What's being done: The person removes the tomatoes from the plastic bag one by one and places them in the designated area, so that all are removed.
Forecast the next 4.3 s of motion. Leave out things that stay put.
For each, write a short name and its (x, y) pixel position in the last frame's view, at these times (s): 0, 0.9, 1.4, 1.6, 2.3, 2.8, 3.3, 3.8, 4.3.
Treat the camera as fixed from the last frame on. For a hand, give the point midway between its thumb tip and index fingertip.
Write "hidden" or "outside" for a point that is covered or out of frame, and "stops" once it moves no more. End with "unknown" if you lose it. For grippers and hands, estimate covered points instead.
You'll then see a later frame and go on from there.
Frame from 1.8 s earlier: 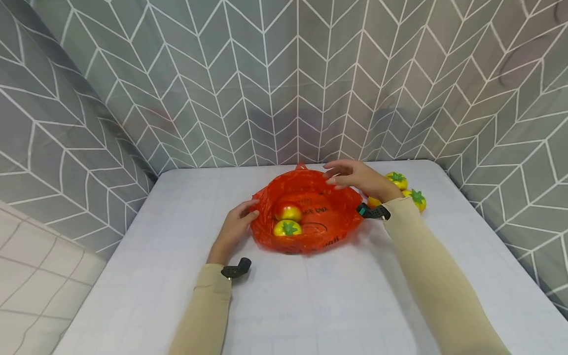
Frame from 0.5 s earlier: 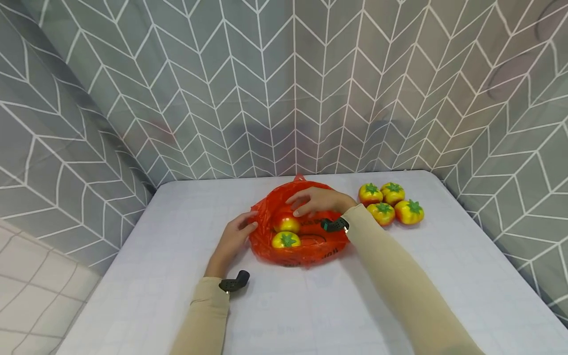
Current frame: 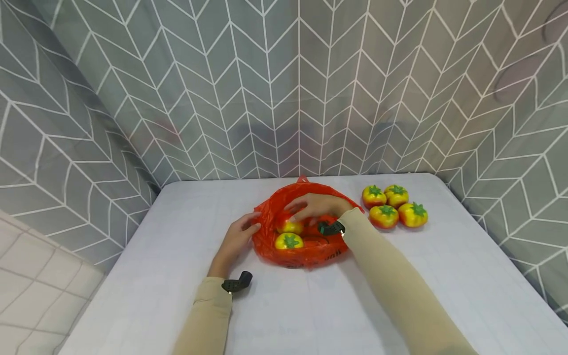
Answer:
yellow-red tomato: (289, 224) (289, 223) (289, 223) (290, 222) (294, 210) (298, 205) (308, 203) (317, 201) (322, 202)
right hand: (286, 217) (283, 219) (283, 220) (284, 218) (292, 202) (299, 197) (309, 195) (318, 194) (324, 196)

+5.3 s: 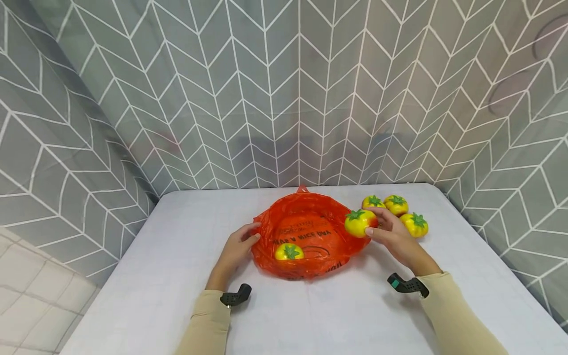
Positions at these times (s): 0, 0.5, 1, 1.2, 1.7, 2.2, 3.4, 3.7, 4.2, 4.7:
yellow-red tomato: (360, 224) (384, 226) (394, 232) (396, 237) (396, 246) stops
right hand: (365, 219) (387, 221) (398, 233) (401, 235) (402, 245) stops

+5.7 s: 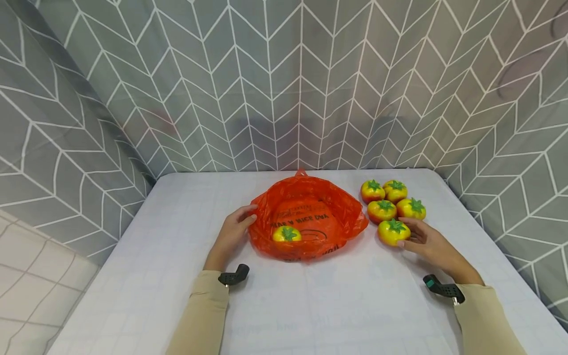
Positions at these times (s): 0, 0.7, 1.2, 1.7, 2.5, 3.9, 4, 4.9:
right hand: (400, 232) (399, 232) (404, 230) (409, 228) (400, 210) (355, 189) (351, 189) (317, 199)

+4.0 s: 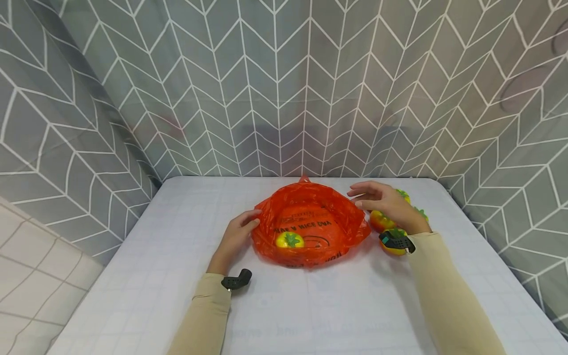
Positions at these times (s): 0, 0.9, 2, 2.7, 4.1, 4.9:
yellow-red tomato: (289, 242) (289, 242) (289, 242) (289, 242) (292, 230) (305, 207)
right hand: (354, 197) (321, 205) (290, 229) (285, 239) (289, 226) (305, 202)

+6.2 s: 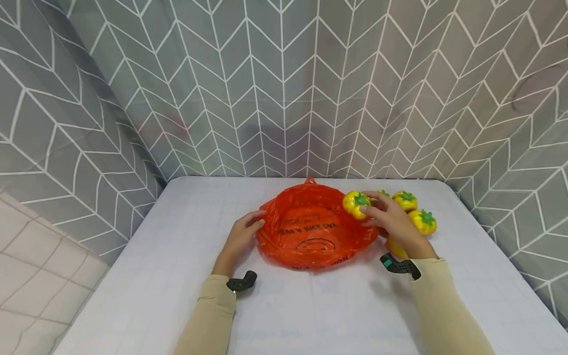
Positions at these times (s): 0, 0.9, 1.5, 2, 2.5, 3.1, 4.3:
yellow-red tomato: (357, 205) (389, 209) (411, 210) (432, 215) (439, 228) (439, 237) (436, 246)
right hand: (362, 201) (397, 203) (418, 205) (441, 211) (445, 223) (444, 234) (442, 243)

